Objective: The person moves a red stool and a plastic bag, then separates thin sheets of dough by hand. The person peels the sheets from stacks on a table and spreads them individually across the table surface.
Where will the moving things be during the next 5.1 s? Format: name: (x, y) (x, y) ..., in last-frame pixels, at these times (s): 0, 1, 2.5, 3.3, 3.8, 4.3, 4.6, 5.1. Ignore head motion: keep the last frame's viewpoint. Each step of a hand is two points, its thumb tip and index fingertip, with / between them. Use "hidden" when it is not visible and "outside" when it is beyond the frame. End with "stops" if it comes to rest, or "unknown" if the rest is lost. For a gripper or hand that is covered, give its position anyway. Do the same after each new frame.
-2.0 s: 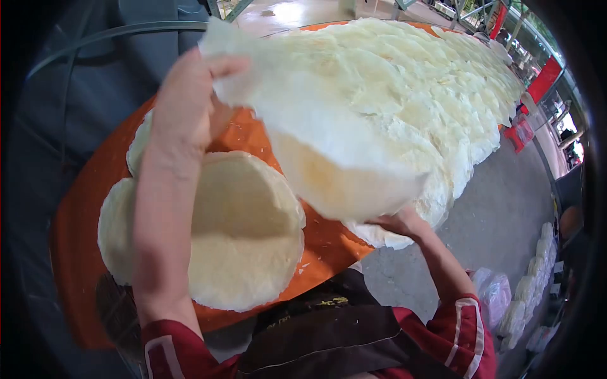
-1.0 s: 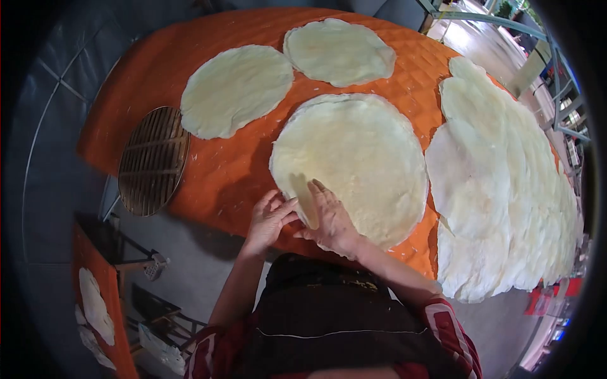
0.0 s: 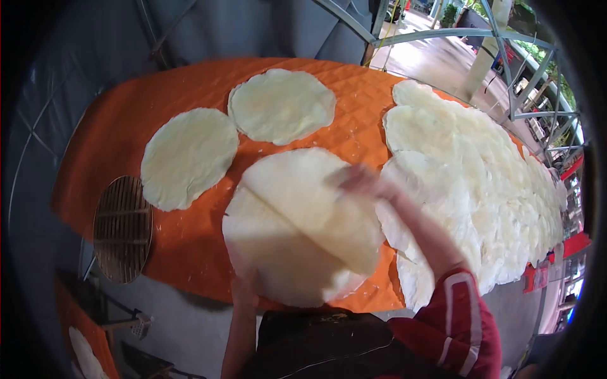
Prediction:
stack of thin dough sheets: (285, 248) (302, 215) (248, 226) (235, 218) (230, 225) (221, 234) (231, 236) (227, 218)
thin round dough sheet: (318, 201) (407, 216) (407, 216) (407, 216) (407, 216) (407, 216) (407, 216) hidden
thin round dough sheet: hidden hidden (426, 102) (384, 138) stops
thin round dough sheet: hidden hidden hidden hidden hidden (287, 190) (386, 214) (305, 271)
left hand: (255, 270)/(249, 261) (257, 255)/(254, 242) (195, 253)/(197, 245) (201, 232)/(195, 211) (191, 247)/(190, 219) (179, 247)/(186, 241) (169, 244)/(182, 240) (146, 238)/(179, 237)
right hand: (351, 186)/(337, 174) (265, 270)/(263, 235) (469, 66)/(468, 61) (197, 259)/(209, 207) (200, 257)/(210, 229) (358, 170)/(355, 171) (438, 232)/(423, 215) (216, 278)/(222, 260)

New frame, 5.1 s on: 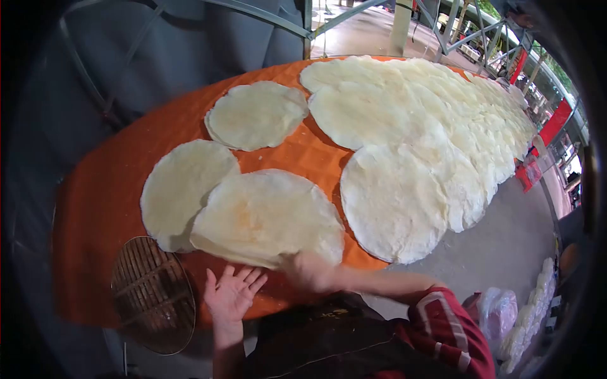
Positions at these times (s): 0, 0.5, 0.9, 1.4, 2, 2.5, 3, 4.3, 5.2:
stack of thin dough sheets: (268, 220) (345, 96) (356, 158) (356, 158) (356, 158) (356, 158) (356, 158) hidden hidden
stack of thin dough sheets: (256, 115) (256, 115) (256, 115) (250, 108) (227, 183) (234, 181) (250, 197) (277, 89) (265, 145)
stack of thin dough sheets: (185, 191) (185, 191) (185, 191) (185, 191) (185, 191) (185, 191) (185, 191) (185, 191) (225, 232)
thin round dough sheet: hidden hidden hidden hidden hidden hidden (280, 68) (341, 180) hidden
left hand: (204, 271)/(237, 253) (191, 283)/(207, 273) (195, 268)/(208, 259) (195, 278)/(207, 264) (208, 213)/(211, 200) (216, 219)/(213, 211) (218, 252)/(218, 248) (195, 273)/(203, 264) (196, 268)/(185, 258)
right hand: (291, 276)/(288, 256) (402, 144)/(386, 127) (289, 178)/(288, 175) (256, 125)/(256, 125) (251, 238)/(222, 185) (224, 220)/(231, 205) (314, 19)/(317, 15) (287, 135)/(277, 135) (236, 284)/(219, 262)

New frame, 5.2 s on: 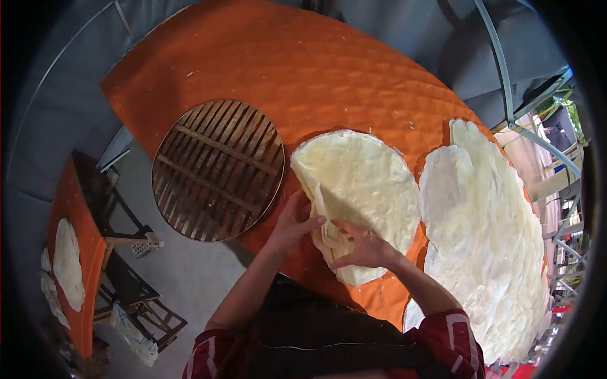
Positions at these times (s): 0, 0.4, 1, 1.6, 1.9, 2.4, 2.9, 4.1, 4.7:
stack of thin dough sheets: (358, 204) (358, 202) (362, 202) (309, 199) (295, 209) (282, 208) (268, 206) (277, 211) (276, 207)
thin round dough sheet: hidden hidden hidden (419, 199) (519, 214) (420, 249) stops
left hand: (324, 218)/(310, 189) (319, 217)/(308, 195) (311, 214)/(316, 201) (255, 195)/(257, 187) (230, 191)/(233, 185) (243, 210)/(250, 187) (233, 207)/(240, 193) (229, 222)/(241, 197) (234, 216)/(242, 198)
right hand: (335, 260)/(336, 225) (337, 248)/(335, 219) (329, 237)/(338, 214) (479, 200)/(474, 195) (545, 231)/(544, 216) (268, 238)/(308, 186) (225, 221)/(246, 203) (229, 232)/(257, 197) (235, 227)/(248, 201)

